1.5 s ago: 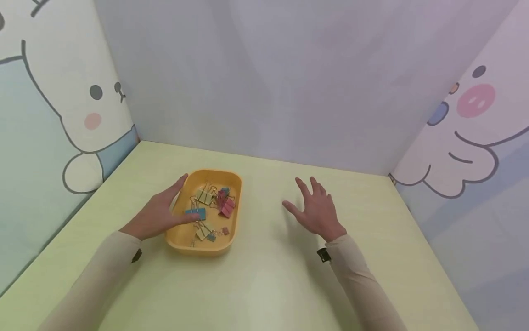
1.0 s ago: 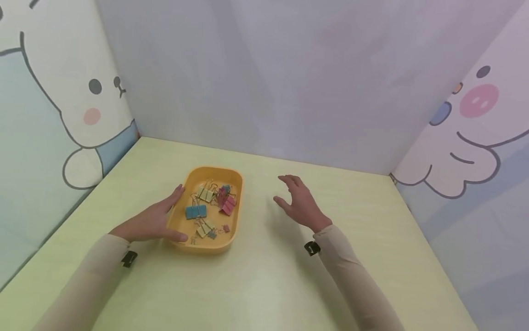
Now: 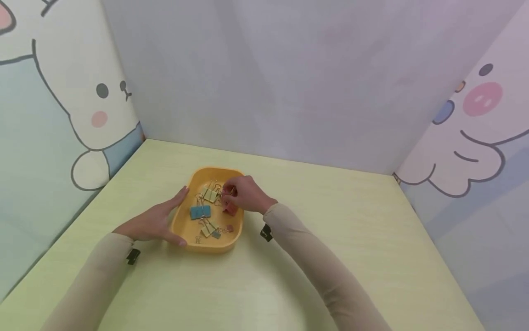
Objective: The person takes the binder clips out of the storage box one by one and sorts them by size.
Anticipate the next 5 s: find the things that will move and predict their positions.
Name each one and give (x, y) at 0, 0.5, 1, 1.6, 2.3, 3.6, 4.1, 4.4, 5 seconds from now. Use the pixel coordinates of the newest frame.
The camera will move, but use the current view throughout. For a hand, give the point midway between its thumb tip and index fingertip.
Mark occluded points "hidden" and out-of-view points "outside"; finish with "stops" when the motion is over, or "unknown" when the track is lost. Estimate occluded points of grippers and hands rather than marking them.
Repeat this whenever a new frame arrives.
large pink binder clip: (231, 209) (231, 210) (229, 213) (224, 211) (253, 189) (264, 202) stops
right hand: (221, 197) (220, 199) (221, 203) (219, 197) (252, 173) (263, 189) (262, 188) (262, 186) (244, 174)

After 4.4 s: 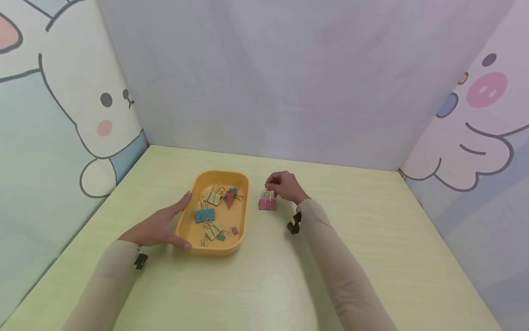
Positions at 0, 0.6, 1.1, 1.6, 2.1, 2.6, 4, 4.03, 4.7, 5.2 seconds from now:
large blue binder clip: (205, 215) (205, 215) (205, 215) (205, 215) (204, 216) (204, 213) (234, 194) (236, 193) (266, 186) (286, 193)
right hand: (266, 187) (247, 176) (214, 183) (198, 195) (198, 204) (198, 201) (232, 177) (233, 176) (264, 171) (285, 179)

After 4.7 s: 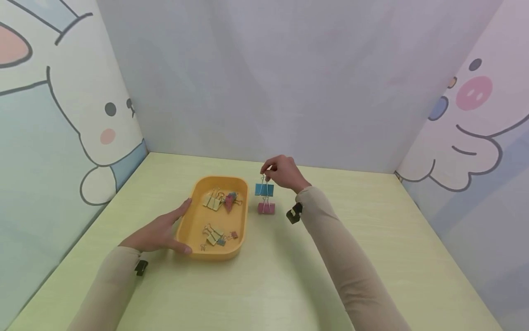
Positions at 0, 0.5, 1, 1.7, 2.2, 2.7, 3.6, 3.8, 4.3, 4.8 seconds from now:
large blue binder clip: (264, 189) (284, 196) (287, 206) stops
right hand: (263, 175) (283, 182) (287, 192) (285, 194) (286, 189) (271, 180) (233, 176) (224, 179) (214, 189) (215, 192)

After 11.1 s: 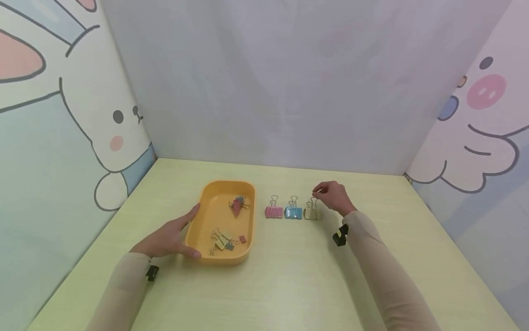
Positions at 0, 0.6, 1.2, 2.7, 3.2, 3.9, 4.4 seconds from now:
medium yellow binder clip: (222, 242) (222, 242) (222, 242) (224, 245) (224, 242) (235, 219) (258, 213)
right hand: (315, 195) (299, 189) (248, 209) (220, 239) (221, 233) (233, 210) (256, 203)

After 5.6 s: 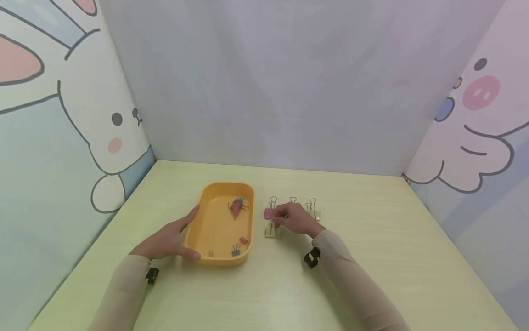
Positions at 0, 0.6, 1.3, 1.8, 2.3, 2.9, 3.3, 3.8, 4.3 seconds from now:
right hand: (273, 224) (272, 219) (245, 202) (235, 207) (235, 207) (234, 212) (238, 208) (236, 207) (233, 205)

